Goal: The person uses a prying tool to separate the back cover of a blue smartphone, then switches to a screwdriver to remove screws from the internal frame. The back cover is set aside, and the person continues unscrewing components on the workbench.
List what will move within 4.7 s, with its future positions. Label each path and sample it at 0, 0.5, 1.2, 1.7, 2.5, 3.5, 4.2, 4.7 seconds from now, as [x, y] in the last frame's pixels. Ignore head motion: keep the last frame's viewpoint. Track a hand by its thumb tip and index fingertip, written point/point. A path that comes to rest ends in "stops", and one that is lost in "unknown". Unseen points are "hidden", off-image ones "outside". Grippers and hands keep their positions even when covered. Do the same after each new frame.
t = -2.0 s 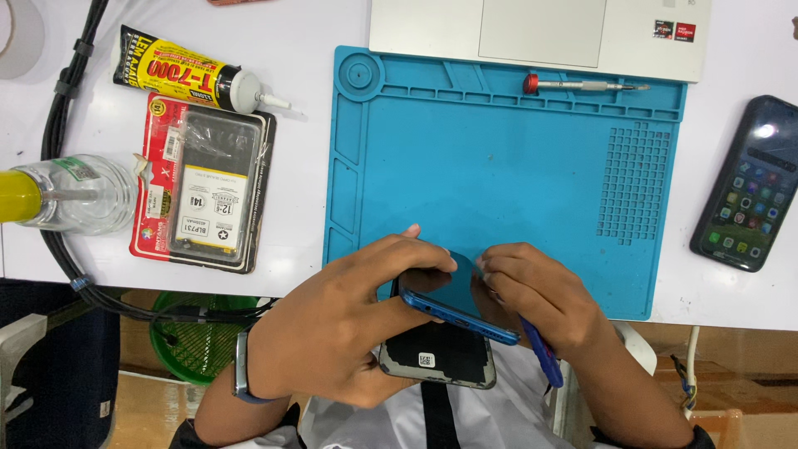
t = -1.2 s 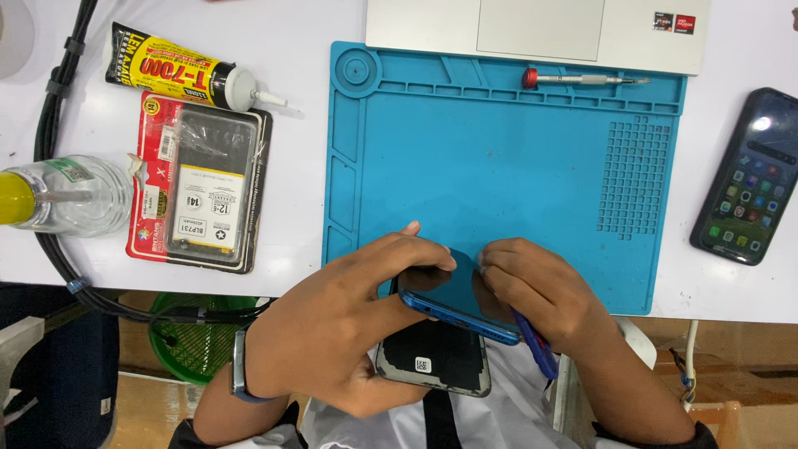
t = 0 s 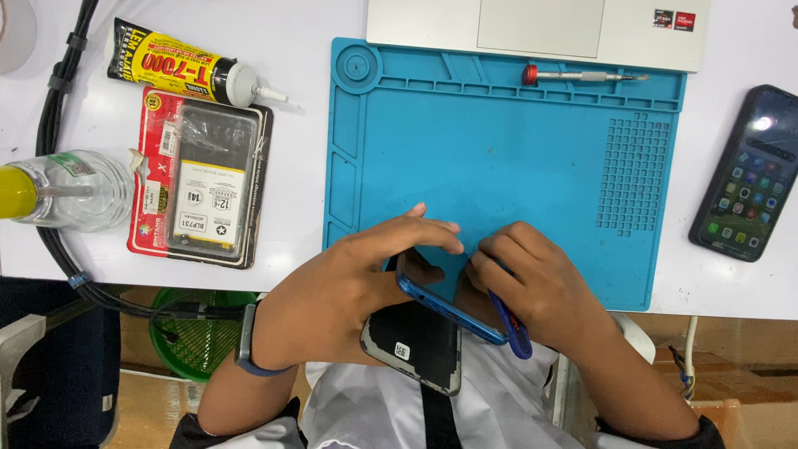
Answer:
blue smartphone body with black internal frame: [451, 292] [454, 267] [445, 268] [464, 238] [534, 194] [458, 219] [455, 230] [464, 236]
teal phone back cover: [411, 337] [413, 314] [407, 303] [405, 304] [354, 304] outside [302, 21] [302, 21]
blue-handled prying tool: [510, 324] [523, 330] [581, 178] [607, 198] [607, 198] [607, 198] [607, 198] [587, 173]
left hand: [437, 361]/[439, 311] [444, 355]/[437, 302] [443, 337]/[417, 303] [453, 379]/[412, 301] [364, 385]/[322, 304] outside [434, 283]/[450, 218] [445, 288]/[464, 228]
right hand: [460, 279]/[481, 278] [479, 274]/[475, 275] [550, 204]/[604, 161] [487, 277]/[493, 273] [601, 220]/[580, 258] [509, 268]/[517, 298] [553, 324]/[523, 297] [566, 165]/[596, 150]

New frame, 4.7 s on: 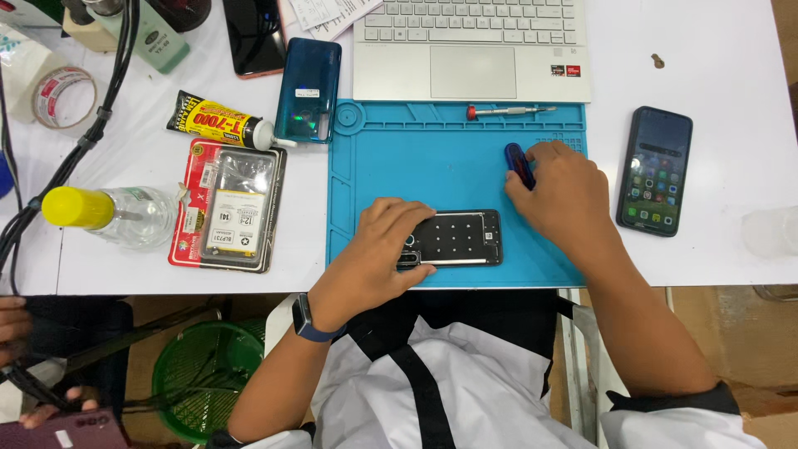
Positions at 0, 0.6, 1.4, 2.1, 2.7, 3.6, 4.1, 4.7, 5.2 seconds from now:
blue smartphone body with black internal frame: [443, 238] [454, 242] [455, 251] [449, 240] [451, 242] [451, 248] stops
blue-handled prying tool: [520, 168] [437, 160] [285, 227] [295, 218] stops
silver screwdriver with red cap: [509, 111] [509, 111] [509, 111] [488, 112] [516, 177] [453, 213] [447, 212] [468, 194] [465, 213]
yellow T-7000 glue tube: [221, 122] [221, 122] [221, 122] [187, 116] [196, 121] stops
left hand: [428, 269]/[436, 216] [437, 271]/[438, 223] [430, 275]/[424, 233] [244, 148]/[240, 112] [412, 273]/[414, 214] [418, 273]/[416, 227] stops
right hand: [510, 172]/[532, 160] [447, 169]/[445, 151] [303, 227]/[283, 232] [493, 112]/[496, 110] [506, 180]/[515, 140] [434, 212]/[451, 203] [436, 208]/[449, 193] [452, 201]/[467, 180] [454, 215]/[465, 199]

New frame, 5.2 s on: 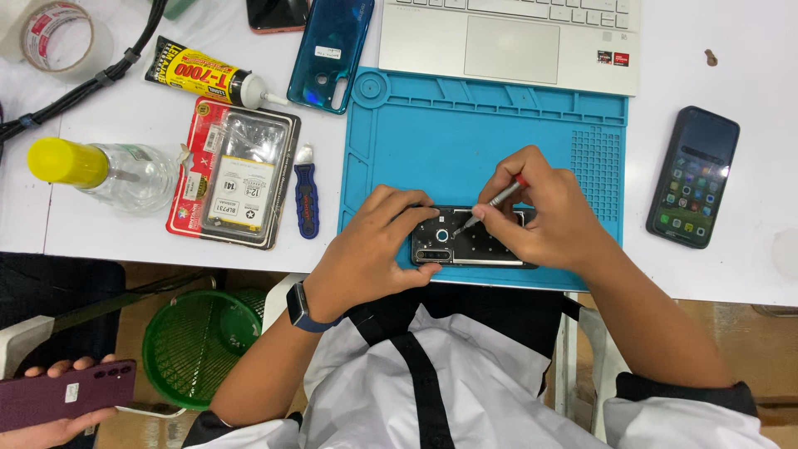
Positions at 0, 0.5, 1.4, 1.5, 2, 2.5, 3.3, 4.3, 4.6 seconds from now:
blue smartphone body with black internal frame: [473, 237] [457, 236] [473, 236] [472, 236] [471, 237] [463, 238] [433, 237] [461, 239] [463, 239]
silver screwdriver with red cap: [491, 205] [488, 212] [483, 226] [483, 225] [475, 218] [458, 232] hidden [445, 235] [451, 234]
right hand: [481, 206]/[496, 189] [454, 248]/[460, 255] [503, 215]/[488, 217] [480, 242]/[493, 217] [453, 222]/[484, 208] [450, 232]/[455, 227] [439, 244]/[432, 247] [435, 228]/[461, 223] [460, 218]/[456, 220]

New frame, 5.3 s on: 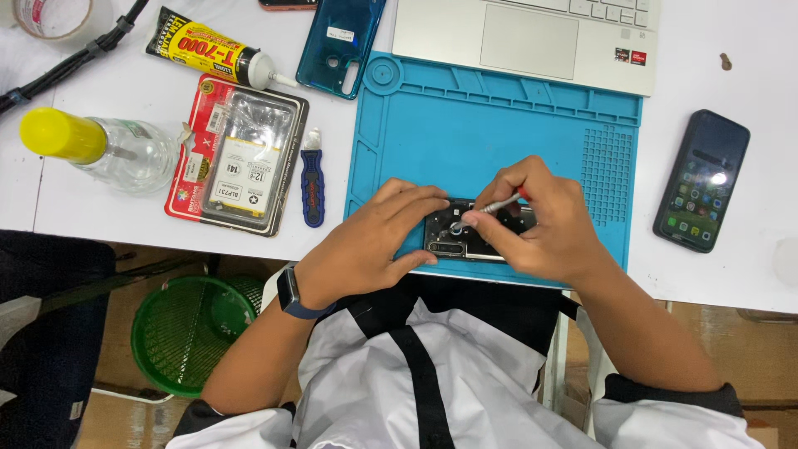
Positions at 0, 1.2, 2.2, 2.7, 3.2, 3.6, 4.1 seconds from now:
blue smartphone body with black internal frame: [483, 232] [483, 232] [457, 240] [485, 234] [485, 233] [438, 240] [460, 236]
silver screwdriver with red cap: [486, 208] [487, 202] [480, 208] [477, 211] [486, 194] [474, 200] [458, 208]
right hand: [465, 209]/[496, 200] [471, 207]/[496, 192] [461, 202]/[466, 220] [460, 222]/[477, 208] [474, 190]/[499, 183] [435, 217]/[451, 221] [443, 215]/[461, 199]

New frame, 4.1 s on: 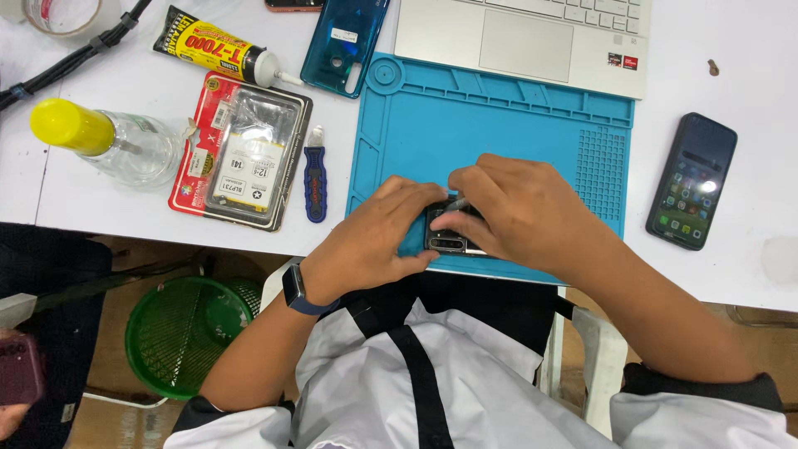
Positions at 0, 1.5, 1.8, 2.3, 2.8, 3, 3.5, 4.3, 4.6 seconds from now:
blue smartphone body with black internal frame: [459, 232] [488, 229] [488, 229] [488, 230] [488, 229] [485, 229] [480, 231] [464, 233] [481, 233]
silver screwdriver with red cap: [458, 203] [485, 173] [486, 175] [479, 193] [503, 170] [485, 176] [480, 182] [449, 192] [456, 188]
left hand: [434, 252]/[446, 196] [434, 252]/[450, 194] [434, 255]/[449, 195] [435, 254]/[450, 194] [438, 255]/[443, 190] [441, 255]/[430, 199] stops
right hand: [443, 210]/[461, 195] [475, 176]/[492, 158] [478, 176]/[493, 159] [467, 186]/[484, 175] [491, 163]/[516, 156] [475, 172]/[496, 166] [466, 176]/[482, 175] [439, 206]/[448, 180] [448, 200]/[469, 180]

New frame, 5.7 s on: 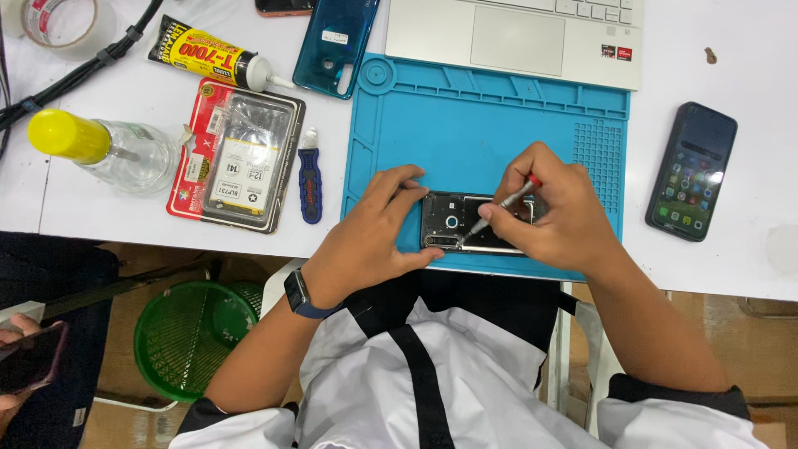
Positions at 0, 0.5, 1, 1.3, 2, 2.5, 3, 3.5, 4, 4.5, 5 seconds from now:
blue smartphone body with black internal frame: [483, 224] [483, 224] [481, 216] [481, 216] [482, 212] [484, 214] [480, 216] [483, 216] [482, 217] [474, 210] [460, 213]
silver screwdriver with red cap: [501, 207] [508, 225] [500, 229] [500, 228] hidden hidden [487, 229] [505, 226] [497, 225] hidden hidden
left hand: [438, 253]/[425, 196] [437, 254]/[443, 186] [440, 244]/[443, 188] stops
right hand: [486, 208]/[513, 196] [498, 221]/[520, 220] [488, 224]/[508, 227] [488, 223]/[507, 228] [470, 233]/[481, 242] [477, 249]/[481, 264] [483, 228]/[496, 216] [488, 235]/[507, 218] [477, 226]/[498, 223] [441, 231]/[464, 233] [440, 252]/[455, 233]

